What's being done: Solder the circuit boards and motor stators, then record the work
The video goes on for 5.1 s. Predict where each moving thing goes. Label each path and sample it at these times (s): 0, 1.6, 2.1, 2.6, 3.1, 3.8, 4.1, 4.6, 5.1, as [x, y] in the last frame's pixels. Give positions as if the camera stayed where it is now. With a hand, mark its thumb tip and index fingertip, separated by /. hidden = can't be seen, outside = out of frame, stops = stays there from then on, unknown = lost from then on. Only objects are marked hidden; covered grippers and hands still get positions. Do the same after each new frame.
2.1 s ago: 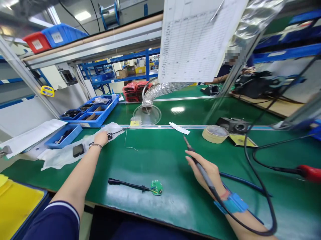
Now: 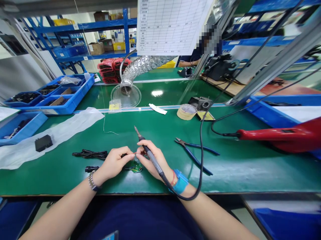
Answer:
grey soldering iron: [151, 157] [174, 161] [173, 161] [179, 160] [161, 175] [181, 171] [180, 171] stops
left hand: [134, 154]/[133, 161] [138, 161]/[138, 165] [138, 161]/[138, 165] [138, 161]/[138, 164] [138, 162]/[139, 165] [139, 163]/[137, 167] stops
right hand: [137, 155]/[137, 145] [161, 161]/[157, 161] [160, 161]/[157, 162] [165, 158]/[160, 154] [148, 169]/[143, 163] [164, 167]/[159, 167] stops

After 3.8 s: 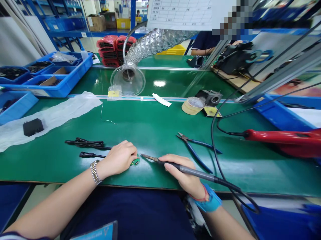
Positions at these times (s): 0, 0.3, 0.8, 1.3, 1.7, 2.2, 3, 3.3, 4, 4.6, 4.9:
grey soldering iron: [183, 169] [181, 169] [179, 168] [178, 167] [180, 166] [178, 166] [177, 166] [179, 165] [220, 119] [265, 103] [258, 98]
right hand: [164, 163]/[159, 163] [163, 163]/[157, 163] [162, 164]/[156, 164] [163, 164]/[157, 164] [164, 163]/[158, 163] [162, 163]/[157, 163] [162, 163]/[157, 163] [166, 163]/[161, 162] [205, 113]/[207, 107] [264, 96]/[263, 99] [244, 95]/[242, 97]

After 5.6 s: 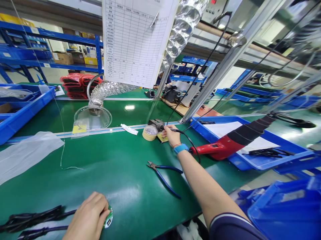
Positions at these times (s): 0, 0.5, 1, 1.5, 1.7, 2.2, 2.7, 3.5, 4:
grey soldering iron: [172, 129] [162, 130] [163, 131] [159, 130] stops
green circuit board with connector lead: [108, 218] [108, 217] [107, 217] [104, 215] [103, 220] [98, 204] [94, 197] [97, 197] [97, 200]
bundled black cable: [36, 218] [34, 220] [31, 222] [27, 222] [28, 224] [13, 238] outside outside outside
left hand: [108, 205]/[106, 215] [107, 206]/[105, 216] [106, 206]/[105, 215] [97, 209]/[101, 203] [95, 217]/[99, 208] [85, 218]/[86, 213] [83, 211]/[84, 206] [87, 214]/[85, 208] [83, 220]/[85, 213]
right hand: [164, 125]/[165, 127] [156, 127]/[158, 126] [155, 128]/[155, 127] [146, 137]/[146, 130] [144, 164]/[141, 158] [119, 211]/[113, 197] outside outside outside

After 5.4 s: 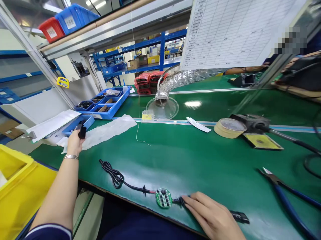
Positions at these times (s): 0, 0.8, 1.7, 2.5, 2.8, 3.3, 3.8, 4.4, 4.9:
green circuit board with connector lead: [164, 198] [163, 196] [160, 175] stops
bundled black cable: [115, 176] [111, 169] [112, 166] stops
black plastic housing: [82, 131] [161, 177] stops
white foam wrapping strip: [100, 133] [100, 133] [95, 134] [141, 173] [160, 177] [130, 158] [151, 200] [150, 199] [134, 190]
left hand: [87, 127]/[91, 127] [144, 193]/[144, 188] [106, 135]/[104, 131] [160, 185]/[156, 142] [171, 177]/[173, 171] [119, 140]/[127, 143] [163, 200]/[158, 195] [150, 178]/[151, 181] [152, 161]/[153, 171]
right hand: [189, 202]/[181, 198] [187, 196]/[180, 193] [184, 173]/[179, 167] [153, 147]/[148, 140] [182, 130]/[182, 119] [171, 160]/[168, 166] [160, 173]/[157, 174] [157, 183]/[156, 190] [162, 182]/[156, 178]

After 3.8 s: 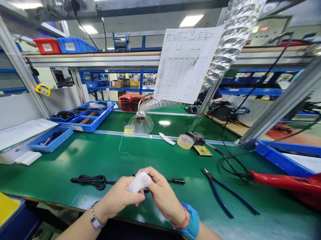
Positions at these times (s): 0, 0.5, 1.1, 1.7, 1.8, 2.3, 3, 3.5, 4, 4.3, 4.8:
white foam wrapping strip: [139, 182] [137, 189] [127, 180] [126, 177] [127, 177] [124, 173] [166, 210] outside outside outside hidden
left hand: [144, 199]/[140, 196] [132, 185]/[134, 187] [136, 165]/[136, 175] [142, 172]/[137, 174] [140, 174]/[137, 175] [133, 169]/[129, 166] [161, 212]/[162, 194] outside outside outside [175, 223]/[183, 232]
right hand: [141, 176]/[140, 177] [139, 186]/[138, 192] [144, 182]/[139, 179] [131, 187]/[138, 189] [132, 184]/[139, 190] [136, 170]/[132, 167] [172, 201]/[172, 205] outside outside outside [144, 234]/[138, 212]

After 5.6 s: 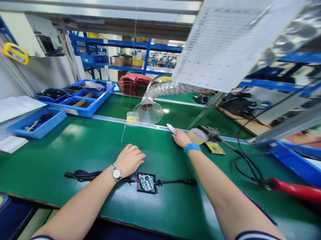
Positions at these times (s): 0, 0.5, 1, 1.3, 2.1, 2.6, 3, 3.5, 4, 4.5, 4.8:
white glue tube: [172, 129] [173, 127] [142, 145] [157, 158] [179, 167] [176, 169] [180, 183] [180, 174] [179, 174] [180, 177] [184, 183]
left hand: [143, 161]/[144, 159] [145, 161]/[146, 157] [139, 149]/[138, 141] [151, 167]/[156, 161] [133, 187]/[138, 178] [144, 174]/[144, 180] [146, 176]/[145, 183] [146, 177]/[139, 184] stops
right hand: [169, 134]/[171, 131] [173, 133]/[171, 132] [152, 157]/[150, 152] [156, 151]/[150, 166] [174, 158]/[174, 173] [167, 162]/[162, 168] [161, 175]/[161, 178] [166, 166]/[170, 186] [165, 166]/[169, 186] [163, 168]/[169, 186] [165, 176]/[170, 188]

